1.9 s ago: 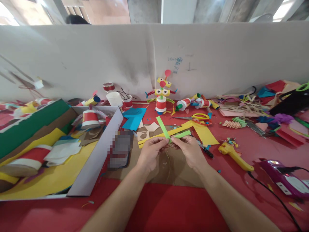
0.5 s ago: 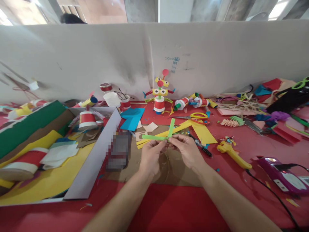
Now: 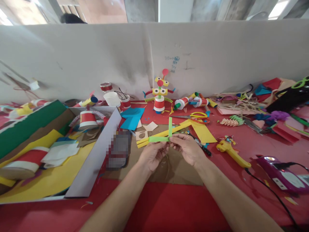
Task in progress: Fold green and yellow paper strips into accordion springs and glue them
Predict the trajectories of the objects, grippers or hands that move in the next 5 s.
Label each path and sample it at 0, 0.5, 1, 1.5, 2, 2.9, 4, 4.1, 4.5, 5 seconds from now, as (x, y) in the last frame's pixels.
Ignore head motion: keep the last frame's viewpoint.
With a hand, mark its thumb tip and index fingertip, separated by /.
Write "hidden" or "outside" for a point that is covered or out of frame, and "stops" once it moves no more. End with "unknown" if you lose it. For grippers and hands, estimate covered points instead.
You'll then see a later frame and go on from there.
right hand: (171, 138)/(170, 140) (170, 140)/(167, 137) (169, 137)/(167, 135) (170, 138)/(170, 139) (175, 132)/(173, 133) (166, 139)/(166, 139) (170, 137)/(170, 139) (169, 138)/(170, 139) (168, 140)/(167, 137) (168, 139)/(166, 136)

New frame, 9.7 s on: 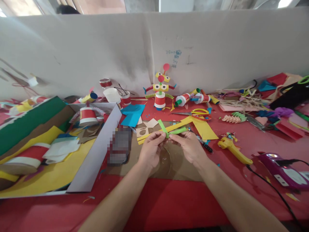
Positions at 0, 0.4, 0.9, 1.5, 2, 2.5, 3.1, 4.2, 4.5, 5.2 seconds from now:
left hand: (166, 133)/(165, 134) (169, 135)/(169, 136) (166, 133)/(164, 135) (167, 136)/(164, 136) (169, 136)/(167, 135) (165, 132)/(163, 130) (168, 135)/(169, 136) (170, 136)/(169, 138) (169, 135)/(169, 139) (171, 138)/(169, 137)
right hand: (170, 136)/(169, 133) (170, 136)/(170, 135) (168, 136)/(167, 136) (171, 134)/(170, 136) (171, 136)/(170, 135) (169, 138)/(167, 128) (171, 134)/(170, 137) (173, 133)/(173, 139) (171, 133)/(170, 136) (172, 133)/(173, 134)

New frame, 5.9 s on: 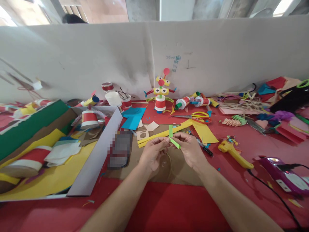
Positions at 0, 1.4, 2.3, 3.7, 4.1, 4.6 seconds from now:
left hand: (170, 139)/(170, 141) (166, 138)/(165, 140) (169, 139)/(168, 138) (168, 140)/(166, 136) (169, 139)/(167, 136) (166, 137)/(165, 133)
right hand: (171, 137)/(170, 138) (169, 139)/(168, 142) (172, 137)/(171, 141) (172, 138)/(171, 138) (170, 139)/(169, 137) (167, 142)/(165, 136)

